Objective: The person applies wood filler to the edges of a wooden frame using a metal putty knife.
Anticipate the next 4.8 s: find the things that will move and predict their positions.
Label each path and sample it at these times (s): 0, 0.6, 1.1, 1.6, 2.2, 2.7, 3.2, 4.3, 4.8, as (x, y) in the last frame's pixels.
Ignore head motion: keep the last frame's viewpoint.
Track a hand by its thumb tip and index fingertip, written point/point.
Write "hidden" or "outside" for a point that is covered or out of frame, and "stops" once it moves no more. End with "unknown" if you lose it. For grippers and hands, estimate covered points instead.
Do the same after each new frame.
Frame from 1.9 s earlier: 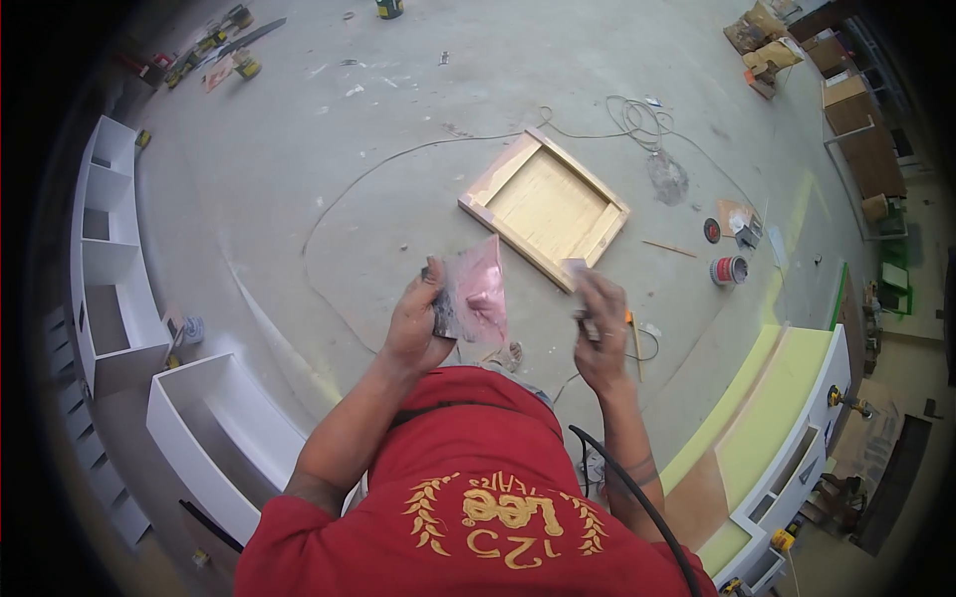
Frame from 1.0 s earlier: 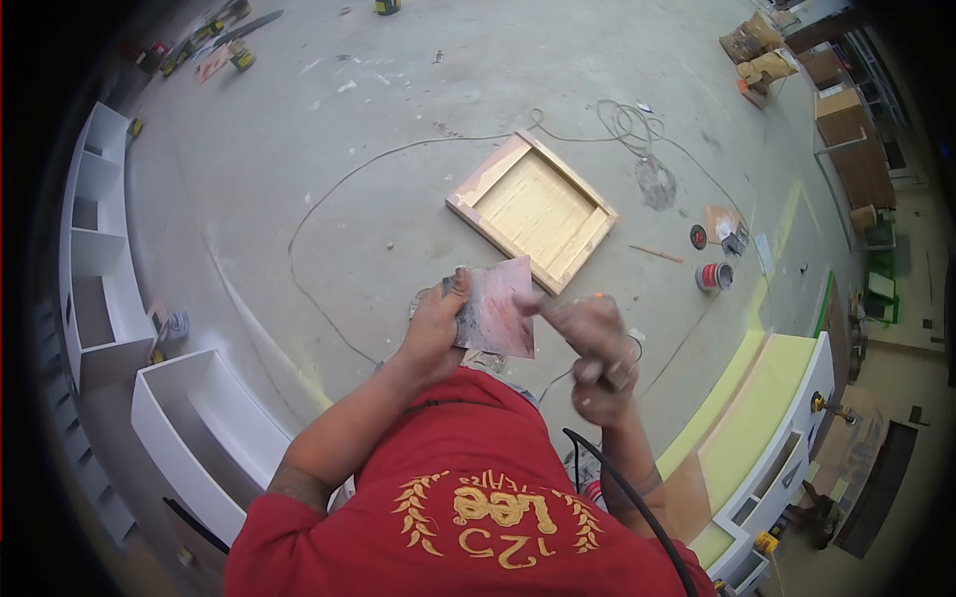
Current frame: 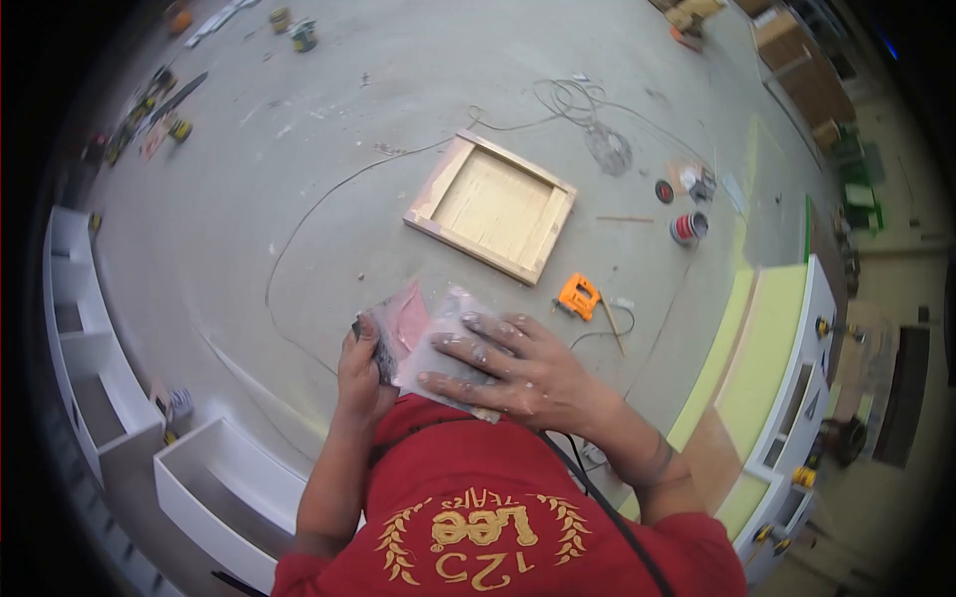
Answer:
black-handled metal putty knife with pink filler: (399, 325) (482, 328) (477, 211) (493, 241) (490, 246) (497, 256) (472, 254) (462, 256) (461, 257)
wood-handled metal putty knife: (453, 351) (521, 308) (538, 237) (513, 232) (509, 244) (501, 268) (541, 271) stops
left hand: (361, 313)/(398, 299) (449, 291)/(484, 289) (455, 193)/(472, 202) (491, 224)/(494, 238) (478, 231)/(495, 235) (493, 266)/(498, 255) (460, 253)/(466, 250) (446, 252)/(456, 249) (446, 254)/(456, 250)
right hand: (474, 395)/(432, 382) (514, 347)/(507, 327) (546, 236)/(547, 234) (519, 239)/(520, 228) (514, 257)/(505, 246) (511, 267)/(506, 264) (546, 278)/(542, 269) (546, 281)/(534, 275) (545, 282)/(533, 274)

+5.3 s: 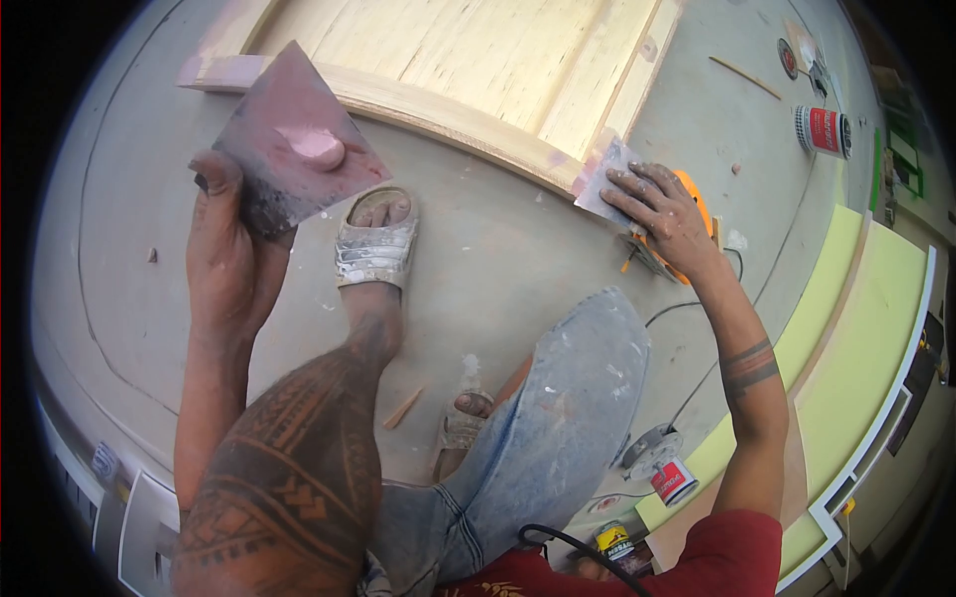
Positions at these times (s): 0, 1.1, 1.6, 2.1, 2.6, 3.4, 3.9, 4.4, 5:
black-handled metal putty knife with pink filler: (294, 143) (397, 147) (400, 177) (407, 156) (370, 170) (339, 177) (337, 164) (418, 162) (414, 182)
wood-handled metal putty knife: (609, 182) (601, 179) (619, 205) (567, 156) (523, 146) (521, 185) (653, 129) (602, 251) (629, 232)
left hand: (194, 157)/(271, 114) (311, 86)/(401, 71) (339, 118)/(412, 119) (321, 79)/(423, 72) (279, 93)/(369, 68) (239, 97)/(331, 63) (245, 94)/(337, 61) (375, 178)/(407, 151) (375, 233)/(405, 183)
right hand: (638, 216)/(611, 191) (638, 221)/(593, 186) (647, 236)/(618, 208) (618, 196)/(563, 167) (533, 127)/(514, 104) (538, 167)/(525, 162) (676, 128)/(672, 119) (651, 248)/(633, 232) (661, 249)/(640, 221)

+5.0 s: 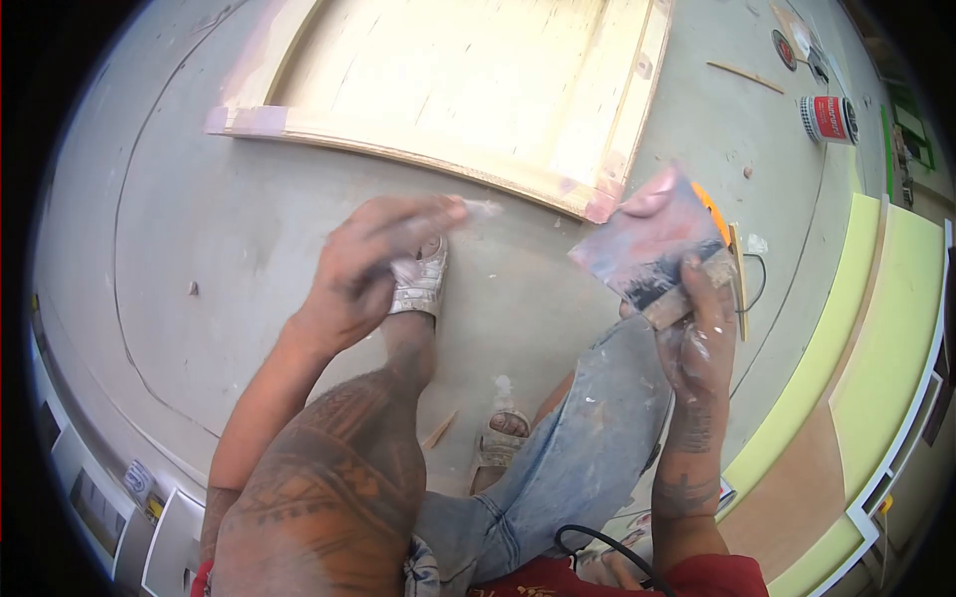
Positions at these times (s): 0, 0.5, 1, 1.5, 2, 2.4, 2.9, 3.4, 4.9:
black-handled metal putty knife with pink filler: (466, 212) (299, 226) (179, 355) (160, 375) (167, 401) (162, 397) (218, 367) (144, 351) (142, 301)
wood-handled metal putty knife: (657, 246) (543, 196) (320, 141) (291, 113) (324, 118) (294, 90) (152, 352) (216, 258) (261, 90)
left hand: (434, 259)/(456, 212) (248, 215)/(294, 190) (148, 359)/(161, 334) (133, 388)/(141, 361) (148, 414)/(152, 392) (141, 411)/(146, 386) (169, 327)/(202, 293) (131, 385)/(144, 321) (124, 332)/(145, 284)
right hand: (687, 259)/(666, 235) (555, 220)/(551, 186) (347, 144)/(334, 128) (315, 116)/(313, 100) (333, 125)/(343, 107) (299, 109)/(316, 99) (200, 369)/(148, 379) (213, 247)/(217, 234) (299, 62)/(249, 83)

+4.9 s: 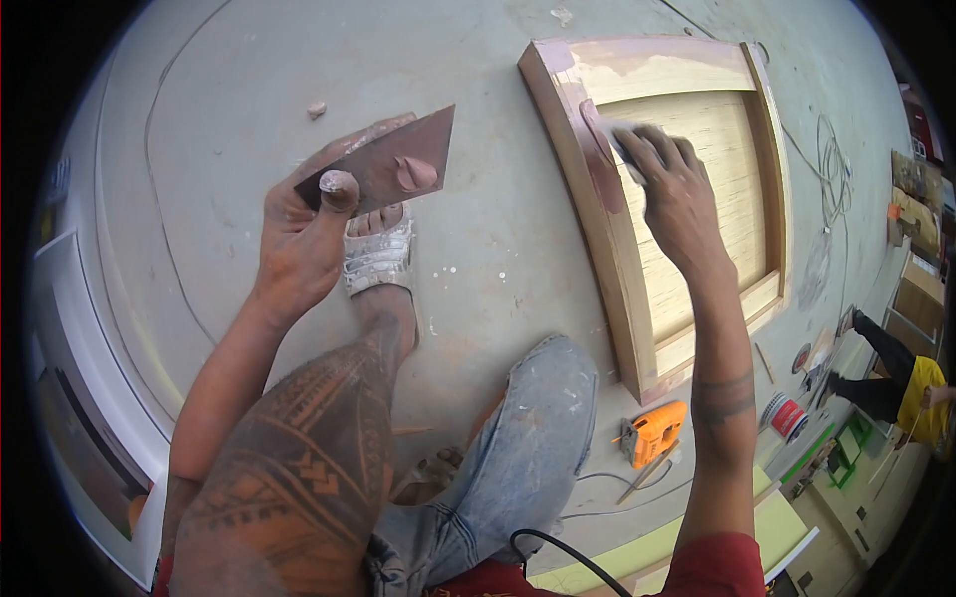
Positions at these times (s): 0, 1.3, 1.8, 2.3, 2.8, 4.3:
black-handled metal putty knife with pink filler: (391, 161) (405, 162) (514, 203) (409, 166) (407, 187) (446, 186)
wood-handled metal putty knife: (620, 142) (607, 193) (555, 263) (583, 91) (631, 253) (693, 239)
left hand: (351, 173)/(386, 131) (335, 133)/(386, 140) (499, 149)/(551, 182) (355, 115)/(429, 114) (374, 129)/(430, 139) (376, 124)/(462, 131)
right hand: (656, 172)/(626, 130) (645, 205)/(625, 195) (569, 320)/(559, 277) (602, 117)/(578, 88) (647, 290)/(627, 257) (707, 246)/(701, 235)

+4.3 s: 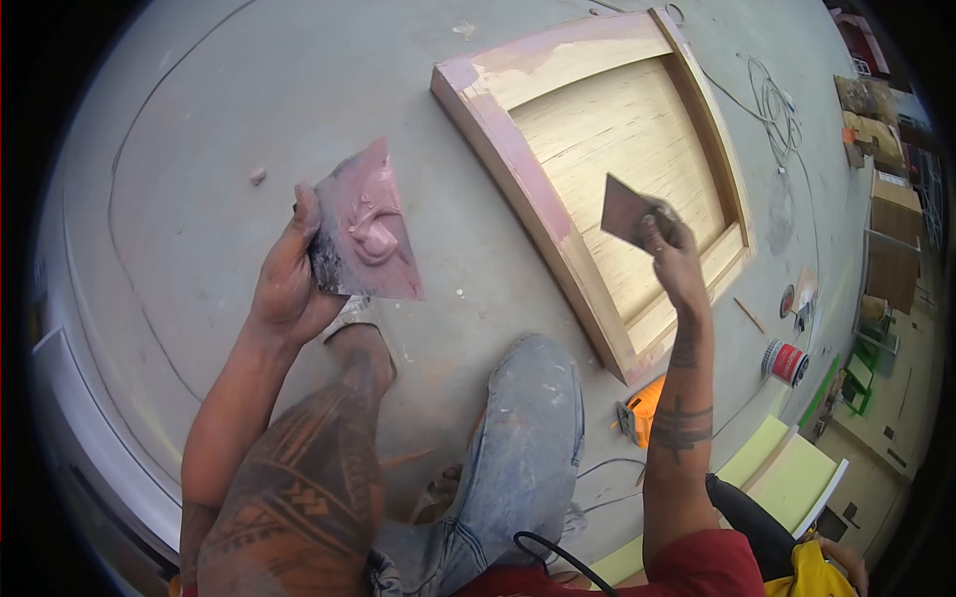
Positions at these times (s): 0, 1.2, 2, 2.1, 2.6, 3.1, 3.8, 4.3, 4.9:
black-handled metal putty knife with pink filler: (364, 227) (337, 199) (317, 211) (315, 209) (302, 208) (296, 213) (295, 218) (343, 238) (300, 218)
wood-handled metal putty knife: (630, 213) (518, 207) (472, 67) (465, 60) (485, 70) (478, 78) (479, 85) (506, 127) (484, 96)
left hand: (293, 189)/(369, 173) (270, 195)/(333, 161) (306, 242)/(321, 187) (304, 243)/(317, 192) (281, 233)/(298, 191) (276, 237)/(294, 193) (275, 245)/(290, 196) (283, 193)/(351, 188) (230, 195)/(305, 169)
right hand: (645, 217)/(639, 207) (520, 242)/(520, 198) (503, 78)/(472, 57) (498, 70)/(461, 49) (531, 74)/(486, 63) (524, 82)/(484, 69) (518, 90)/(485, 80) (547, 163)/(506, 120) (499, 122)/(468, 89)

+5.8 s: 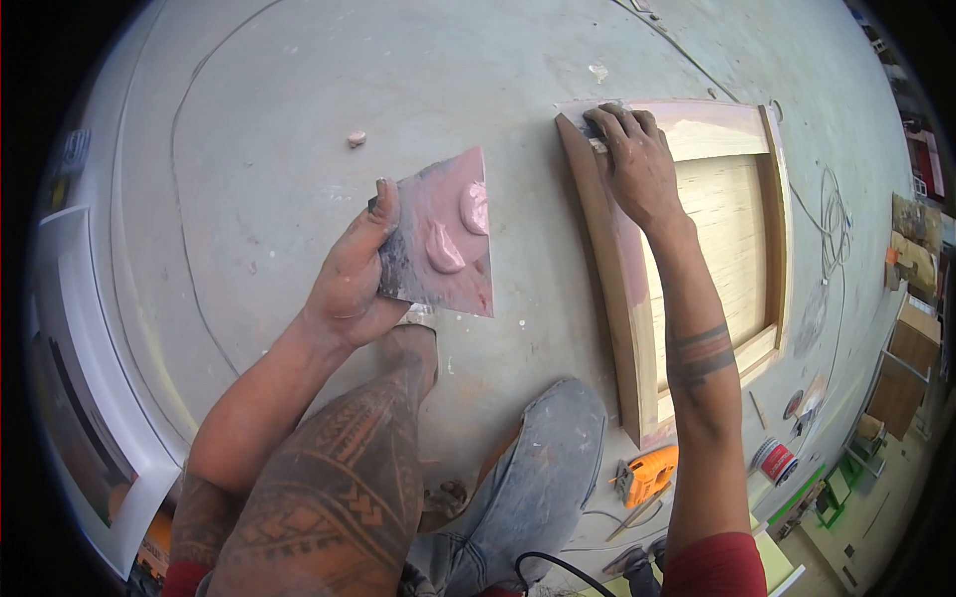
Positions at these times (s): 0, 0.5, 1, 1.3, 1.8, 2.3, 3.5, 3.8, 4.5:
right hand: (603, 139)/(596, 114) (607, 146)/(598, 119) (611, 141)/(598, 114) (611, 144)/(595, 116) (606, 141)/(593, 113) (618, 148)/(602, 121) (612, 155)/(602, 127) (618, 154)/(606, 122) (613, 143)/(597, 115)

